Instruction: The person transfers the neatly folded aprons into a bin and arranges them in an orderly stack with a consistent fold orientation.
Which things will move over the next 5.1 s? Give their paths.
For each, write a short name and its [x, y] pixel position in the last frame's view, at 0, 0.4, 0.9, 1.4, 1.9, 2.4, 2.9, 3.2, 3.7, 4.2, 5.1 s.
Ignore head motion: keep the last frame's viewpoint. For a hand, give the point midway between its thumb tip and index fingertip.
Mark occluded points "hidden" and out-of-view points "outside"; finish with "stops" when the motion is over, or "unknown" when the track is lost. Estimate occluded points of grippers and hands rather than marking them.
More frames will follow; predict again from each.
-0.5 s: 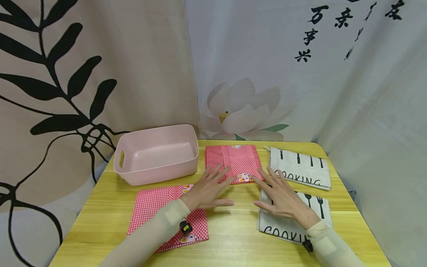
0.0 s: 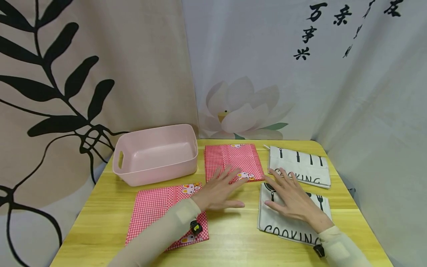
folded white COOKING apron: [296, 217] [296, 217] [296, 217] [296, 217] [296, 217] [296, 217] [296, 217] [295, 217] [290, 218] [286, 215] [279, 203]
left hand: [242, 191] [253, 195] [265, 201] [267, 203] [270, 204] [270, 201] [270, 201] [270, 201] [263, 199] [259, 194] [255, 190]
right hand: [260, 188] [270, 190] [283, 194] [295, 198] [305, 202] [306, 203] [305, 203] [305, 201] [305, 201] [304, 197] [297, 194]

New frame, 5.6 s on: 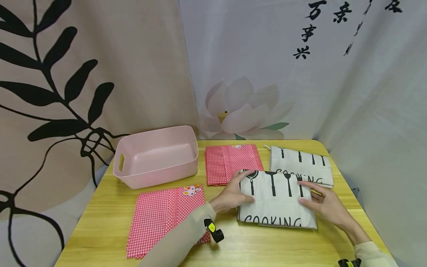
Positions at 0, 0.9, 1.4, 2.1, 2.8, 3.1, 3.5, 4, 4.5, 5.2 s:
folded white COOKING apron: [276, 200] [261, 187] [251, 176] [235, 165] [223, 163] [215, 163] [208, 162] [198, 161] [187, 156] [174, 152]
left hand: [250, 185] [236, 175] [225, 166] [208, 157] [194, 155] [187, 156] [179, 156] [168, 156] [158, 152] [144, 148]
right hand: [294, 189] [281, 180] [271, 171] [258, 160] [246, 155] [239, 155] [231, 155] [222, 151] [210, 147] [197, 141]

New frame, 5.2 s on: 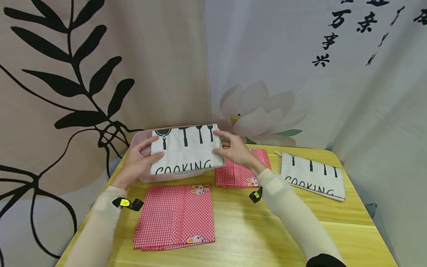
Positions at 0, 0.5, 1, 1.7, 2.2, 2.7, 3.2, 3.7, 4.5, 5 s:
folded white COOKING apron: [186, 150] [180, 145] [175, 141] [171, 140] [171, 145] [169, 146] [170, 149] [172, 159] stops
left hand: [158, 144] [151, 140] [149, 136] [145, 134] [143, 139] [142, 141] [142, 143] [149, 142] [156, 142] [164, 144]
right hand: [209, 141] [202, 137] [198, 132] [192, 131] [191, 135] [190, 136] [190, 137] [186, 138] [186, 141] [193, 144]

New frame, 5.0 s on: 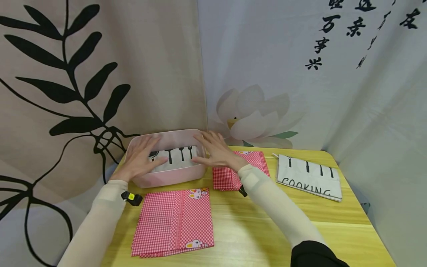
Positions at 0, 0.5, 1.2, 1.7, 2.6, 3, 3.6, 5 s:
left hand: [161, 147] [170, 148] unknown
right hand: [190, 147] [200, 149] [215, 153] [226, 155] [249, 160] [260, 163] [279, 167] [309, 174]

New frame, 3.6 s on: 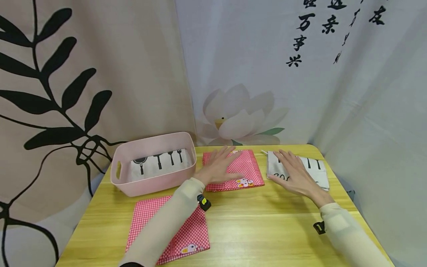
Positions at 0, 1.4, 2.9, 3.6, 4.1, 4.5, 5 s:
left hand: [240, 163] [273, 172] [273, 169] [275, 168] [274, 170] [272, 171] [270, 169]
right hand: [268, 164] [297, 169] [307, 168] stops

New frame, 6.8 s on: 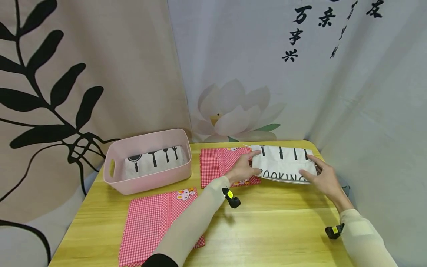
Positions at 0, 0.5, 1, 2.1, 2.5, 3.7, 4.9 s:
folded white COOKING apron: [283, 163] [278, 163] [272, 160] [251, 155] [242, 154] [217, 151] [194, 151]
left hand: [257, 161] [253, 161] [247, 159] [225, 155] [215, 154] [189, 154] [167, 155]
right hand: [299, 162] [295, 161] [290, 159] [269, 153] [260, 151] [235, 147] [213, 146]

